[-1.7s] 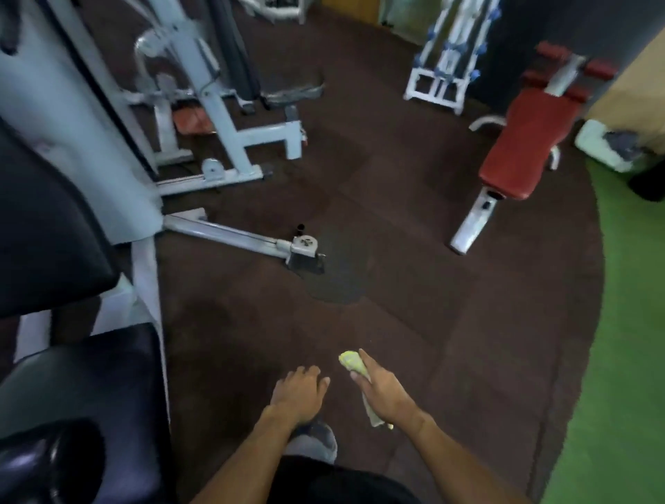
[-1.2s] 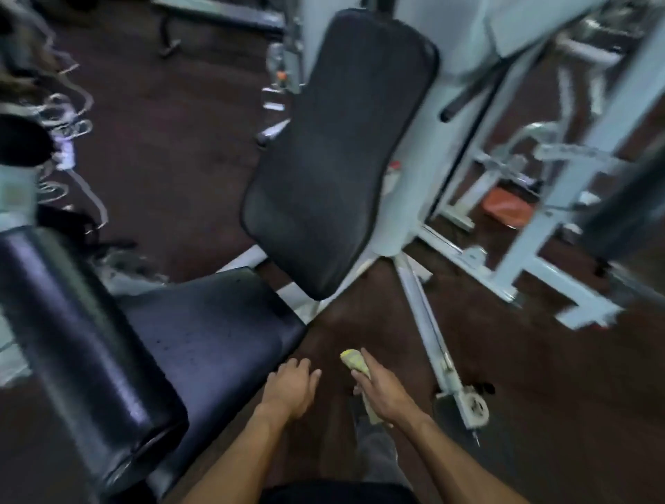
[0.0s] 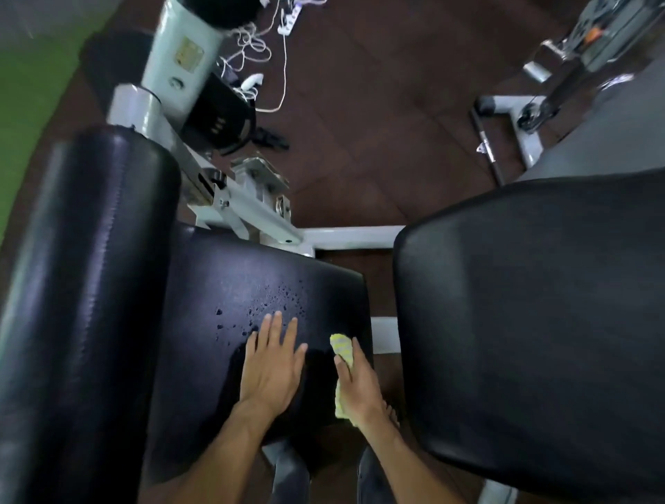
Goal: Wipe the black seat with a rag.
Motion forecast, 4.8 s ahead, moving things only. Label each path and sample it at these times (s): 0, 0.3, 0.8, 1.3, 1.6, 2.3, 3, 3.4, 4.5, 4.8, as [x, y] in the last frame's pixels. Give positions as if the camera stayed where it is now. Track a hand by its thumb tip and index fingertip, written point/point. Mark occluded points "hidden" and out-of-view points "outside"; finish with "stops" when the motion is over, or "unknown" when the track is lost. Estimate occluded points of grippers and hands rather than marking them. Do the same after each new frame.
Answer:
yellow striped rag: [342, 364] [333, 320] [327, 366] [304, 322] [348, 297] [299, 313] [345, 348] [298, 334] [296, 332] [217, 308]
left hand: [300, 336]/[287, 334] [283, 300]/[271, 276] [273, 297]/[260, 269] [271, 295]/[261, 268] [269, 295]/[259, 268] [265, 293]/[259, 267] [265, 294]/[259, 268] [264, 293]/[258, 268] [307, 319]/[300, 294] [231, 302]/[211, 279]
right hand: [338, 354]/[354, 336] [331, 312]/[347, 294] [312, 373]/[331, 346] [297, 335]/[307, 309] [336, 290]/[352, 276] [288, 327]/[299, 302] [333, 345]/[346, 324] [284, 344]/[289, 318] [331, 314]/[344, 295] [330, 314]/[343, 295]

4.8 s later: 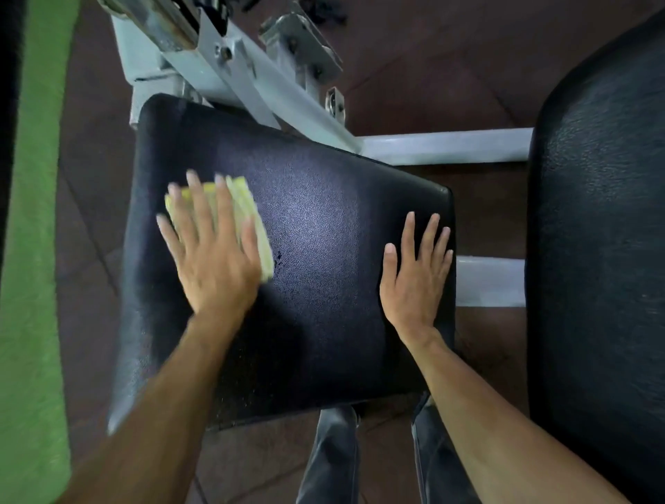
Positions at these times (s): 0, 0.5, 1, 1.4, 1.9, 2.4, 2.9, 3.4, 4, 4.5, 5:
yellow striped rag: [222, 229] [220, 217] [211, 258] [315, 269] [321, 318] [349, 324] [359, 309] [366, 285] [334, 268] [240, 219] [385, 270]
left hand: [243, 220]/[212, 184] [249, 222]/[212, 186] [238, 248]/[203, 212] [334, 264]/[321, 221] [346, 297]/[332, 255] [371, 320]/[357, 279] [317, 230]/[306, 193] [313, 227]/[307, 190] [306, 222]/[298, 187] [261, 211]/[238, 175] [364, 241]/[362, 200]
right hand: [394, 248]/[416, 219] [394, 247]/[416, 219] [393, 247]/[415, 218] [394, 247]/[416, 218] [393, 248]/[415, 219] [401, 244]/[419, 218] [350, 307]/[369, 270] [343, 281]/[361, 244] [354, 255]/[370, 218] [393, 275]/[411, 243] [395, 278]/[422, 246]

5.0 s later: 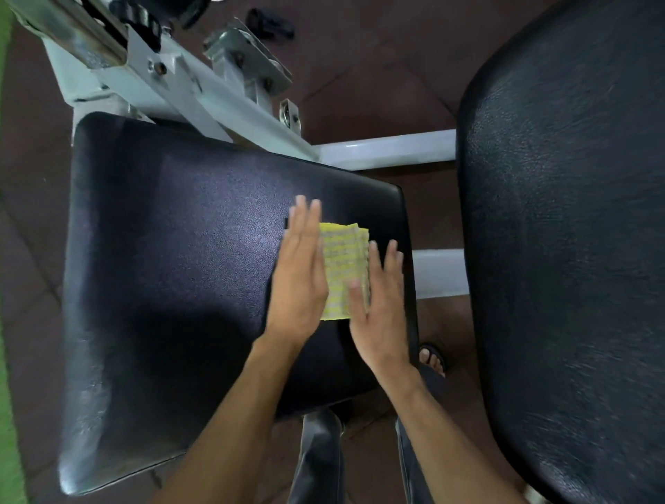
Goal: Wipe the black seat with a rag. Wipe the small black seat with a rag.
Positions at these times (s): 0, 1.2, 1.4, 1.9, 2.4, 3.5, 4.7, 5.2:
yellow striped rag: [341, 270] [356, 306] [357, 304] [408, 473] outside hidden outside outside
left hand: [317, 243]/[311, 203] [276, 264]/[255, 229] [272, 264]/[255, 231] [360, 477]/[344, 423] outside unknown
right hand: [352, 277]/[376, 243] [325, 308]/[358, 263] [336, 299]/[361, 262] [417, 484]/[443, 440] outside unknown

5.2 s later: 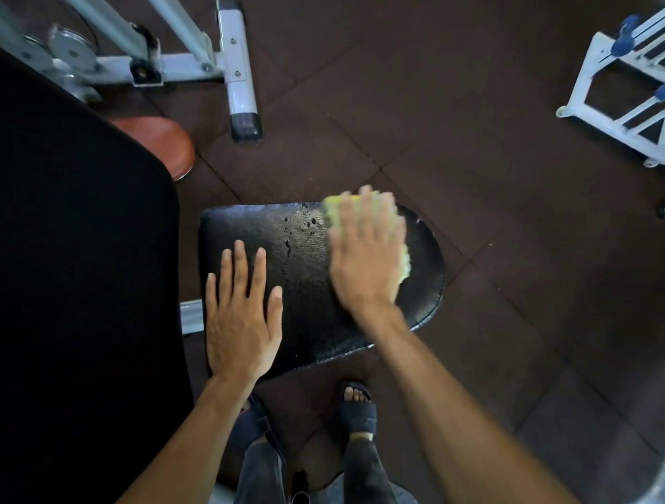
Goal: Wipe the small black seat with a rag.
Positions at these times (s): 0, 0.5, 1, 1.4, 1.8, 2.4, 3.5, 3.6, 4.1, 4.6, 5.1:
yellow striped rag: [367, 237] [349, 239] [320, 253] [362, 236] [336, 294] [235, 254] [289, 330] [339, 294] [351, 315] [339, 285] [348, 274]
left hand: [273, 290]/[254, 254] [271, 289]/[253, 253] [270, 288]/[252, 254] [268, 289]/[253, 253] [269, 287]/[254, 253] [253, 255]/[227, 219] [319, 327]/[303, 284] [362, 297]/[354, 255] [370, 308]/[362, 267] [293, 270]/[274, 237] [291, 269]/[273, 234]
right hand: [343, 230]/[357, 197] [320, 252]/[327, 217] [297, 252]/[305, 216] [338, 229]/[354, 197] [340, 259]/[357, 218] [390, 254]/[401, 219] [394, 257]/[404, 223] [395, 258]/[405, 224] [397, 254]/[404, 222] [316, 296]/[336, 254] [345, 294]/[352, 251]

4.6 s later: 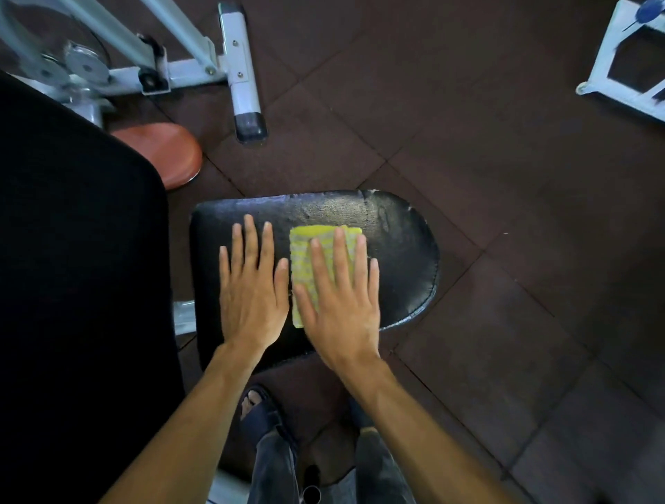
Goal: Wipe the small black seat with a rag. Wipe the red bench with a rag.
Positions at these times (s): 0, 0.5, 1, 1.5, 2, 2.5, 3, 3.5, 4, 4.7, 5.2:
yellow striped rag: [327, 274] [336, 262] [358, 289] [377, 284] [395, 244] [493, 372] outside outside outside outside outside
left hand: [280, 260]/[261, 228] [277, 259]/[260, 225] [277, 260]/[260, 226] [278, 260]/[260, 226] [278, 261]/[261, 227] [441, 395]/[432, 339] outside outside outside outside outside
right hand: [303, 286]/[323, 243] [332, 282]/[340, 239] [351, 309]/[350, 265] [366, 295]/[370, 250] [371, 246]/[392, 213] [512, 419]/[526, 381] outside outside outside outside outside

